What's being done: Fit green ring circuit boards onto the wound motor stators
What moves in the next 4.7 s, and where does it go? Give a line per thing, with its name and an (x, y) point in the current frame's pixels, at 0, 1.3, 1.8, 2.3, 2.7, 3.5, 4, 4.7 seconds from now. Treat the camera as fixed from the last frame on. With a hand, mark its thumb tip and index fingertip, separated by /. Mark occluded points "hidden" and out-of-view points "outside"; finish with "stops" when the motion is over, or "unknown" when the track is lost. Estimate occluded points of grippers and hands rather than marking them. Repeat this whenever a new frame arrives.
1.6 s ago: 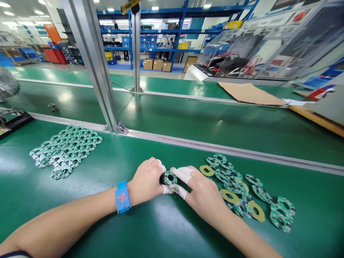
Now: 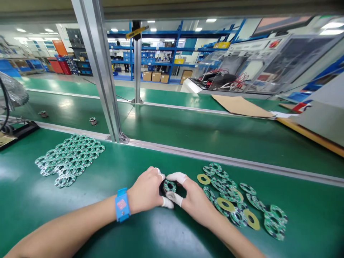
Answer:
wound motor stator: (167, 188) (151, 132) (109, 128) stops
green ring circuit board: (170, 186) (152, 131) (108, 125) stops
green ring circuit board: hidden hidden hidden hidden hidden (202, 194) (187, 187) (180, 191)
left hand: (169, 200)/(163, 184) (154, 134)/(153, 134) (170, 205)/(174, 175) (169, 195)/(178, 182) (157, 181)/(175, 174) (174, 181)/(174, 188) (177, 203)/(166, 187) (174, 198)/(164, 187)
right hand: (171, 192)/(166, 179) (165, 250)/(157, 254) (176, 198)/(173, 185) (177, 214)/(174, 214) (198, 180)/(198, 181) (180, 187)/(178, 173) (178, 188)/(175, 177) (176, 191)/(169, 179)

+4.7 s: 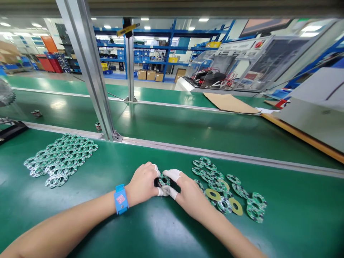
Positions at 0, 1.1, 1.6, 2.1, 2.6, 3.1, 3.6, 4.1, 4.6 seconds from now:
wound motor stator: (162, 183) (171, 182) (176, 181) (152, 128) (141, 132) stops
green ring circuit board: (164, 181) (180, 178) (184, 177) (155, 125) (90, 123) stops
wound motor stator: hidden hidden hidden hidden (153, 216) (159, 186) (161, 185) stops
left hand: (167, 192)/(157, 182) (162, 191)/(158, 194) (161, 190)/(160, 192) (153, 138)/(153, 135) (142, 187)/(158, 173) (162, 197)/(171, 185) (161, 197)/(168, 176) (166, 175)/(166, 183) (170, 202)/(158, 182)

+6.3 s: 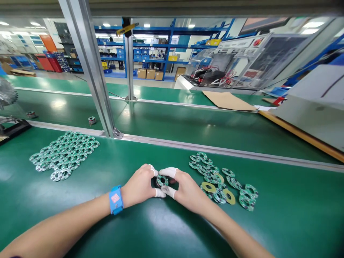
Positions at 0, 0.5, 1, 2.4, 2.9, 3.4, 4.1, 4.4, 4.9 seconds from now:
left hand: (165, 197)/(159, 183) (168, 192)/(158, 186) (164, 191)/(164, 175) (169, 195)/(167, 184) (151, 122)/(140, 114) unknown
right hand: (166, 187)/(157, 175) (171, 189)/(159, 180) (174, 179)/(169, 181) (169, 179)/(165, 181) unknown

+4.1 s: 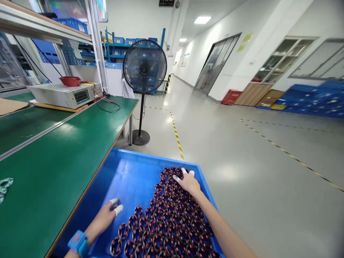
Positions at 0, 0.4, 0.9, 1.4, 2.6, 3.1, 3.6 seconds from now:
bunch of wound motor stators: (171, 181) (171, 181) (145, 176) (127, 168) (126, 188) (125, 172) (118, 159)
left hand: (123, 204)/(121, 198) (126, 194)/(126, 189) (132, 190)/(131, 162) (122, 182)/(122, 158) (124, 208)/(120, 182) (128, 187)/(123, 173) (119, 171)/(116, 153)
right hand: (174, 173)/(182, 167) (176, 171)/(176, 164) (163, 183)/(152, 164) (135, 182)/(128, 159) (137, 190)/(124, 175) unknown

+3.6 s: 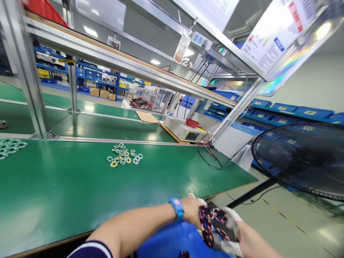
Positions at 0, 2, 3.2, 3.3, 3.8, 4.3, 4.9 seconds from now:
bunch of wound motor stators: (213, 225) (83, 179) stops
wound motor stator: hidden hidden (84, 156) (91, 154) (93, 155) (94, 156) (95, 153)
left hand: (202, 236)/(206, 213) (78, 164)/(85, 155) (82, 161)/(90, 146) (90, 159)/(98, 145) (94, 160)/(100, 148) (95, 159)/(99, 154) (91, 152)/(98, 146)

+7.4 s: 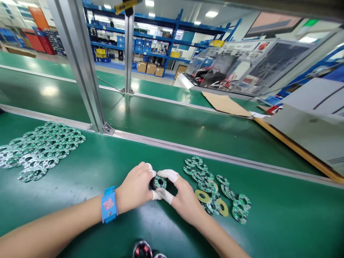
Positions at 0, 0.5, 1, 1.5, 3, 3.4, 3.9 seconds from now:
wound motor stator: (158, 184) (166, 184) (172, 188) (115, 126) (115, 126) (115, 126) hidden
green ring circuit board: (160, 182) (169, 181) (177, 186) (115, 123) (115, 123) (115, 123) hidden
wound motor stator: hidden hidden (176, 229) (161, 190) (160, 184) (162, 185) (161, 181)
left hand: (157, 193)/(155, 180) (156, 195)/(156, 197) (160, 177)/(162, 166) (150, 167)/(160, 149) (168, 195)/(162, 177) (168, 175)/(165, 182) (170, 189)/(162, 179)
right hand: (159, 188)/(156, 174) (163, 188)/(157, 174) (176, 229)/(164, 231) (163, 202)/(157, 181) (177, 173)/(177, 167) (170, 176)/(167, 165) (169, 179)/(169, 167)

